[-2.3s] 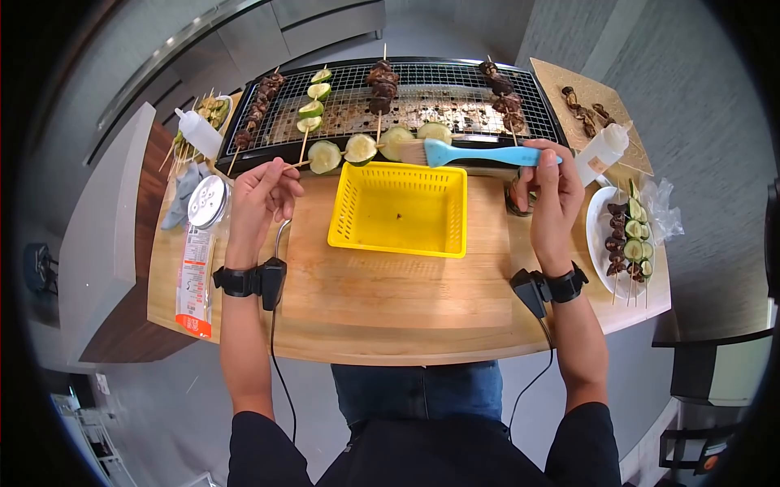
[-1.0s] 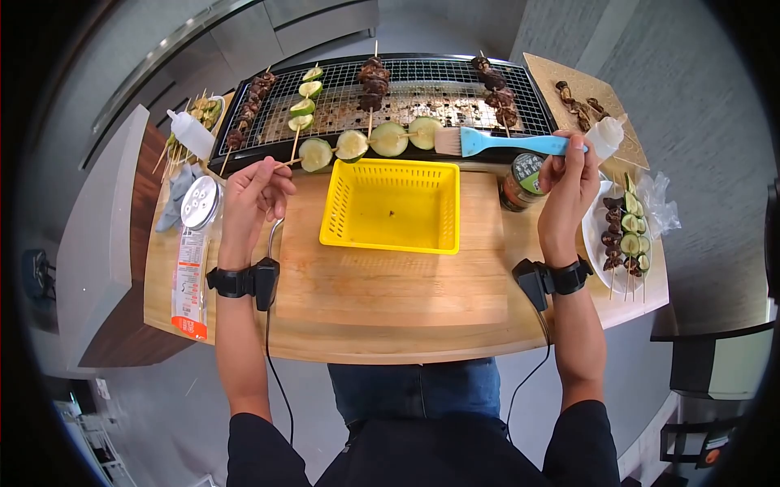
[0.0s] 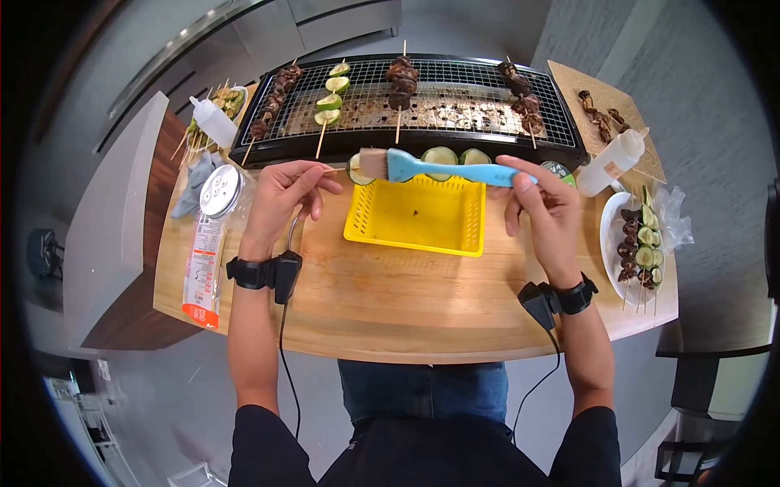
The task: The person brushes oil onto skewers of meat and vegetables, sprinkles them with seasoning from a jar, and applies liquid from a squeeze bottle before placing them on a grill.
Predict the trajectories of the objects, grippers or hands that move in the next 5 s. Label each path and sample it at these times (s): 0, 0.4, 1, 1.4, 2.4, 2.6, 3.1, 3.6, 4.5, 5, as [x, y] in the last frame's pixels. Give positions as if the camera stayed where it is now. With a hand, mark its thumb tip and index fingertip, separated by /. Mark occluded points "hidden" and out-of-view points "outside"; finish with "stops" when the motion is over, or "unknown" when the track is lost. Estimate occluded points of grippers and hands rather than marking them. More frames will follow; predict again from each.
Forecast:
light blue basting brush: [445, 170] [444, 178] [491, 157] [520, 150] [450, 163] [437, 176] [484, 153] [466, 201] [457, 213] [458, 212]
zucchini slice skewer: [420, 166] [420, 165] [412, 161] [410, 155] [418, 154] [417, 167] [404, 154] [382, 122] [452, 99] [492, 75]
left hand: [317, 169]/[331, 174] [319, 170]/[333, 173] [309, 164]/[326, 167] [307, 163]/[323, 164] [302, 156]/[321, 172] [308, 159]/[326, 178] [296, 152]/[318, 172] [284, 145]/[303, 161] [411, 147]/[426, 146] [483, 118]/[485, 126]
right hand: [521, 176]/[503, 155] [508, 178]/[492, 160] [560, 151]/[543, 144] [588, 144]/[569, 141] [524, 172]/[519, 149] [504, 184]/[501, 162] [548, 154]/[540, 144] [523, 170]/[511, 169] [498, 191]/[492, 189] [497, 189]/[490, 189]

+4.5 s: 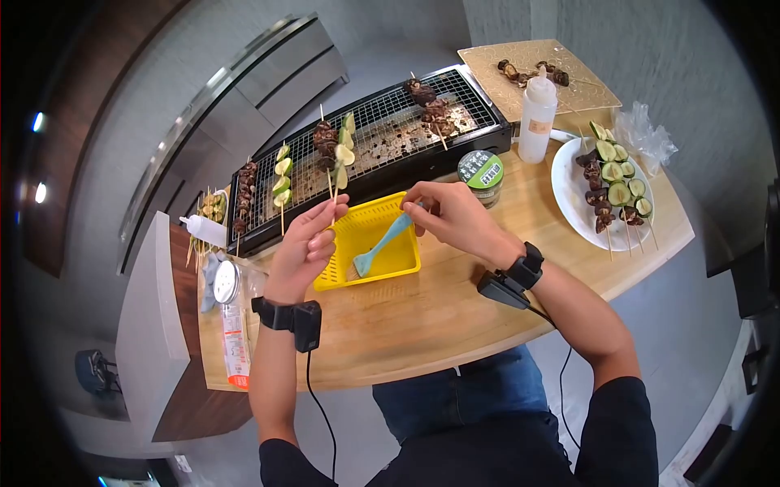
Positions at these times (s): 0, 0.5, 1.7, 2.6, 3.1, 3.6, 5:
light blue basting brush: [384, 241] [385, 240] hidden [386, 240] [372, 258] [373, 248] [381, 237]
zucchini slice skewer: [344, 152] [373, 110] [377, 125] [376, 123] [377, 131] stops
dark mushroom skewer with one pale piece: [429, 108] [429, 108] [429, 108] [429, 108] [430, 107] [423, 108] [333, 195]
left hand: [325, 207]/[343, 198] [381, 151]/[390, 154] [389, 167]/[392, 175] [396, 145]/[390, 164] [450, 132]/[449, 146] [425, 135]/[429, 141] [284, 248]/[293, 255]

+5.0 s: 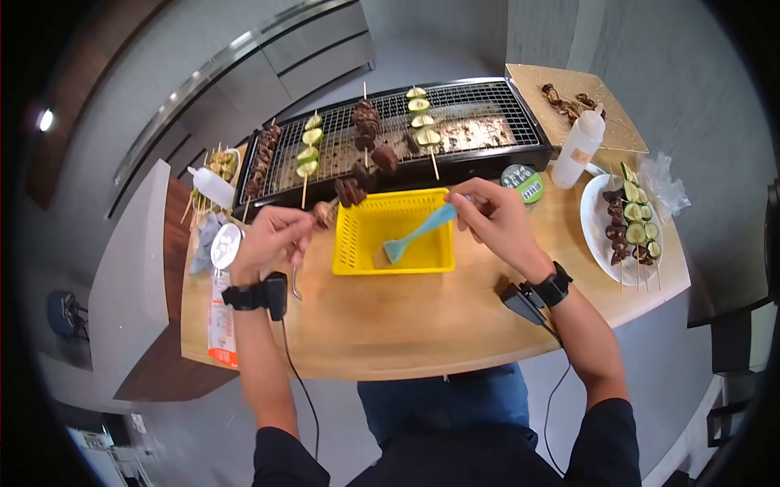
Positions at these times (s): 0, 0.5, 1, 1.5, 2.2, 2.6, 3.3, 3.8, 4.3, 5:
light blue basting brush: [420, 230] [415, 234] [406, 242] [401, 208] [446, 183] [440, 185] [460, 189] [445, 224] [436, 216] [436, 216]
dark mushroom skewer with one pale piece: [366, 177] [378, 220] [383, 212] [388, 216] [389, 211] stops
left hand: [308, 221]/[314, 231] [313, 231]/[314, 245] [325, 217]/[322, 227] [322, 224]/[324, 226] [316, 216]/[320, 218] [313, 215]/[318, 215] [316, 213]/[321, 211] [313, 210]/[318, 215] [304, 204]/[310, 218] [289, 196]/[295, 217]
right hand: [455, 202]/[452, 203] [444, 219]/[448, 212] [436, 236]/[434, 225] [465, 190]/[450, 182] [504, 156]/[490, 158] [504, 157]/[489, 161] [520, 152]/[505, 158] [472, 186]/[479, 193] [630, 244]/[634, 248] [617, 278]/[619, 280]

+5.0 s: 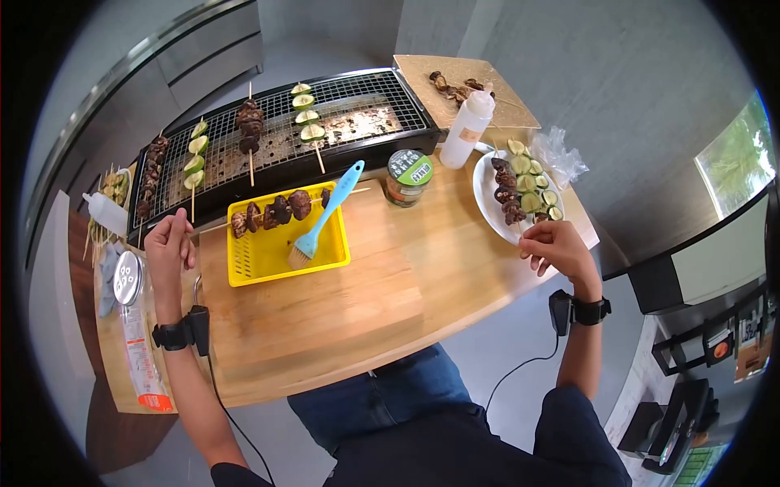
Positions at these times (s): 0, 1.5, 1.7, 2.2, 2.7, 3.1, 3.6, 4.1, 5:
light blue basting brush: [325, 215] [325, 215] [325, 215] [325, 216] [366, 154] [275, 145] [289, 172] [261, 177] [320, 158]
dark mushroom skewer: [507, 191] [215, 170] [212, 165] [235, 209] [265, 238] [264, 240] stops
left hand: [179, 211]/[187, 233] [219, 249]/[228, 249] [205, 240]/[216, 243] [192, 243]/[201, 248] [219, 252]/[222, 257] [212, 253]/[210, 248] [209, 230]/[218, 239] [217, 240]/[224, 245] [206, 225]/[215, 252]
right hand: [523, 244]/[525, 246] [218, 272]/[233, 270] [234, 244]/[244, 246] [360, 146]/[367, 159] [397, 107]/[393, 114] [314, 92]/[314, 98] [315, 134]/[315, 138] [295, 135]/[294, 136] [348, 110]/[348, 117]

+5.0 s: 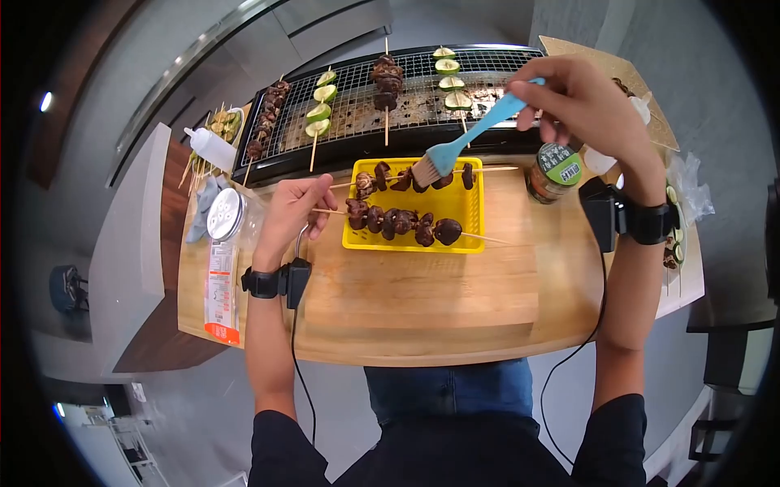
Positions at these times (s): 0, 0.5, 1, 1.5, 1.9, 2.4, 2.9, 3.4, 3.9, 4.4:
light blue basting brush: [473, 133] [527, 122] [490, 123] [449, 155] [519, 134] [426, 155] [505, 139] [449, 155] [517, 137] [467, 135]
dark mushroom skewer: [402, 223] [402, 223] [407, 203] stops
left hand: [326, 178]/[330, 206] [331, 208]/[336, 186] [331, 206]/[333, 208] [333, 201]/[336, 215] [331, 198]/[336, 215] [336, 205]/[335, 202] [333, 196]/[340, 210] [333, 193]/[339, 211] [332, 191]/[336, 213] [333, 190]/[333, 215]
right hand: [515, 87]/[511, 95] [569, 79]/[565, 91] [538, 76]/[532, 83] [489, 108]/[486, 113] [556, 87]/[553, 96] [471, 105]/[468, 112] [545, 88]/[540, 96] [492, 104]/[486, 108] [558, 84]/[552, 91] [511, 87]/[508, 96]

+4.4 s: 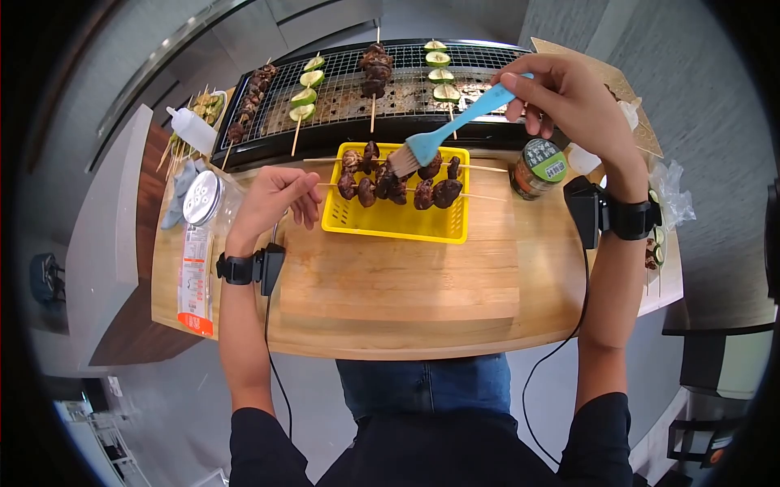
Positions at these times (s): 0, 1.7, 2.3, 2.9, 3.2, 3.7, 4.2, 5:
light blue basting brush: [458, 123] [452, 120] [486, 121] [500, 119] [468, 105] [429, 118] [441, 102] [407, 128]
dark mushroom skewer with one pale piece: [397, 163] [397, 163] [397, 163] [397, 163] [397, 163] [403, 168] [402, 178] [403, 191]
dark mushroom skewer: [396, 190] [397, 190] [398, 191] [399, 191] [398, 190] [411, 241] stops
yellow plastic basket: [396, 194] [396, 194] [396, 194] [396, 194] [396, 194] [396, 194] [396, 194] [404, 218]
left hand: [315, 175]/[313, 202] [315, 175]/[311, 206] [312, 172]/[309, 202] [314, 174]/[308, 202] [309, 164]/[317, 180] [312, 172]/[322, 176] [314, 175]/[321, 181] [323, 195]/[323, 202]
right hand: [507, 79]/[502, 89] [504, 74]/[495, 81] [529, 67]/[523, 82] [540, 66]/[535, 82] [523, 51]/[512, 64] [481, 75]/[475, 83] [488, 68]/[482, 71] [458, 91]/[446, 90]

